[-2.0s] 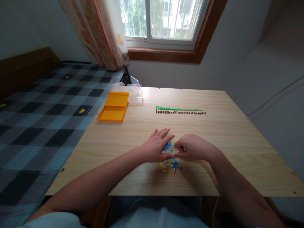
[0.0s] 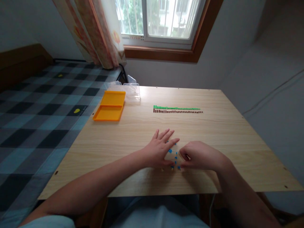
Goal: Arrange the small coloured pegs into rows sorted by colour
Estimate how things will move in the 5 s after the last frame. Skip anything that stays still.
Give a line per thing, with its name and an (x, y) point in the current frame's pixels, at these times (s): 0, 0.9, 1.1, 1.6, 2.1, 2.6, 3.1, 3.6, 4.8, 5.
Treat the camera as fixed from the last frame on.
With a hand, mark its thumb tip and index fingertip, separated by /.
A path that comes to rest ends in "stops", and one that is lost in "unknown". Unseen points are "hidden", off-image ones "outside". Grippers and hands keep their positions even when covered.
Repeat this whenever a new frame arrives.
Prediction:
pile of small blue pegs: (171, 153) (167, 148) (168, 149) (165, 147) (167, 148) (165, 147) (164, 146) (162, 144) stops
left hand: (173, 166)/(179, 141) (169, 155)/(174, 137) (167, 141)/(169, 129) (153, 123)/(154, 118) (169, 157)/(174, 134) (162, 137)/(164, 125) (160, 150)/(164, 130) (154, 123)/(151, 131) (157, 142)/(157, 140) (157, 143)/(159, 139)
right hand: (183, 165)/(190, 164) (178, 162)/(179, 152) (175, 162)/(178, 139) (171, 154)/(173, 133) (177, 154)/(179, 137) (170, 154)/(171, 135) (164, 152)/(166, 132) (164, 145)/(165, 126) (168, 135)/(162, 137) (168, 137)/(162, 138)

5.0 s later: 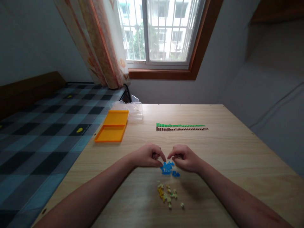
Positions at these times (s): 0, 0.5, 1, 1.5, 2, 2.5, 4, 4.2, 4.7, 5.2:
small blue peg: hidden hidden (163, 166) (161, 147) (160, 142) (158, 138) stops
small blue peg: hidden hidden hidden hidden hidden hidden (168, 160) (167, 161) (168, 163) (171, 149)
left hand: (164, 169)/(166, 163) (165, 174)/(166, 170) (164, 171)/(166, 169) (161, 147)/(162, 148) (160, 143)/(162, 143) (157, 141)/(161, 138) (157, 139)/(158, 137) stops
right hand: (175, 160)/(169, 161) (175, 160)/(169, 161) (173, 166)/(169, 164) (172, 165)/(169, 163) (168, 164)/(166, 162) (167, 163)/(167, 162) (168, 158)/(165, 157) (168, 160)/(165, 160) (168, 162)/(167, 163) (172, 150)/(170, 151)

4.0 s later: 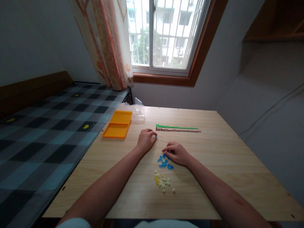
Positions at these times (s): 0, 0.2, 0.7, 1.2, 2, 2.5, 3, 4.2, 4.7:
small blue peg: (164, 155) (163, 156) (164, 157) (167, 146) (164, 138) (161, 135) (161, 134) (159, 134) (158, 133)
right hand: (165, 153)/(162, 153) (165, 155)/(162, 155) (164, 157)/(163, 157) (168, 147)/(167, 148) (165, 138)/(162, 138) (164, 134)/(160, 134) (164, 135)/(160, 135) (163, 134)/(159, 134) (162, 134)/(158, 133)

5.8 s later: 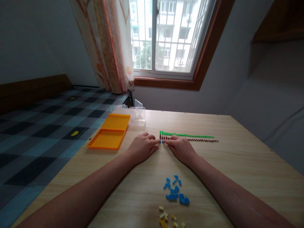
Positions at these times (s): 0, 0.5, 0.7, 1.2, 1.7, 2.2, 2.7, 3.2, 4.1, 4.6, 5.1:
small blue peg: hidden hidden hidden hidden (183, 197) (184, 192) (188, 173) (182, 170) (175, 160) (173, 154) (171, 148)
left hand: (158, 147)/(161, 143) (158, 147)/(160, 142) (158, 147)/(161, 142) (158, 147)/(160, 141) (158, 145)/(152, 146) (158, 146)/(151, 147) (158, 145)/(151, 147) (157, 146)/(151, 147) (157, 146)/(151, 148) stops
right hand: (167, 144)/(162, 142) (167, 144)/(162, 142) (167, 144)/(162, 142) (170, 143)/(165, 142) (190, 190)/(197, 190) (188, 187)/(193, 186) (191, 169)/(194, 170) (189, 165)/(187, 166) (177, 153)/(175, 156) (175, 154)/(174, 158) (176, 149)/(175, 152)

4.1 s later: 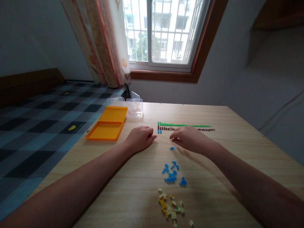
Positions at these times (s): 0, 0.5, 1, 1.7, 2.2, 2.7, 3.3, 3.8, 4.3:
small blue peg: (172, 148) (170, 143) (168, 138) (166, 136) (163, 133) stops
right hand: (174, 142)/(172, 145) (173, 143)/(172, 147) (174, 139)/(173, 141) (170, 137)/(167, 139) (167, 134)/(163, 134) stops

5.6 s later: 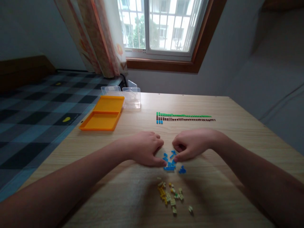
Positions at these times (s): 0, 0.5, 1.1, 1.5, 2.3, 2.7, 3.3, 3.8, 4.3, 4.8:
small blue peg: (172, 156) (172, 156) (172, 156) (172, 156) (172, 156) (172, 157) (172, 158) (169, 151) stops
left hand: (165, 165)/(156, 154) (162, 170)/(156, 153) (160, 165)/(156, 154) (156, 155)/(152, 152) (159, 155)/(151, 151) (161, 151)/(152, 152) (166, 151)/(155, 152) (165, 152)/(153, 151) (165, 149)/(153, 150) (166, 151)/(153, 151)
right hand: (177, 162)/(185, 155) (186, 154)/(184, 154) (181, 152)/(185, 153) (173, 146)/(183, 154) (173, 149)/(183, 152) (171, 155)/(184, 152) (170, 155)/(183, 153) (170, 146)/(179, 151) (174, 148)/(185, 150) (174, 151)/(183, 151)

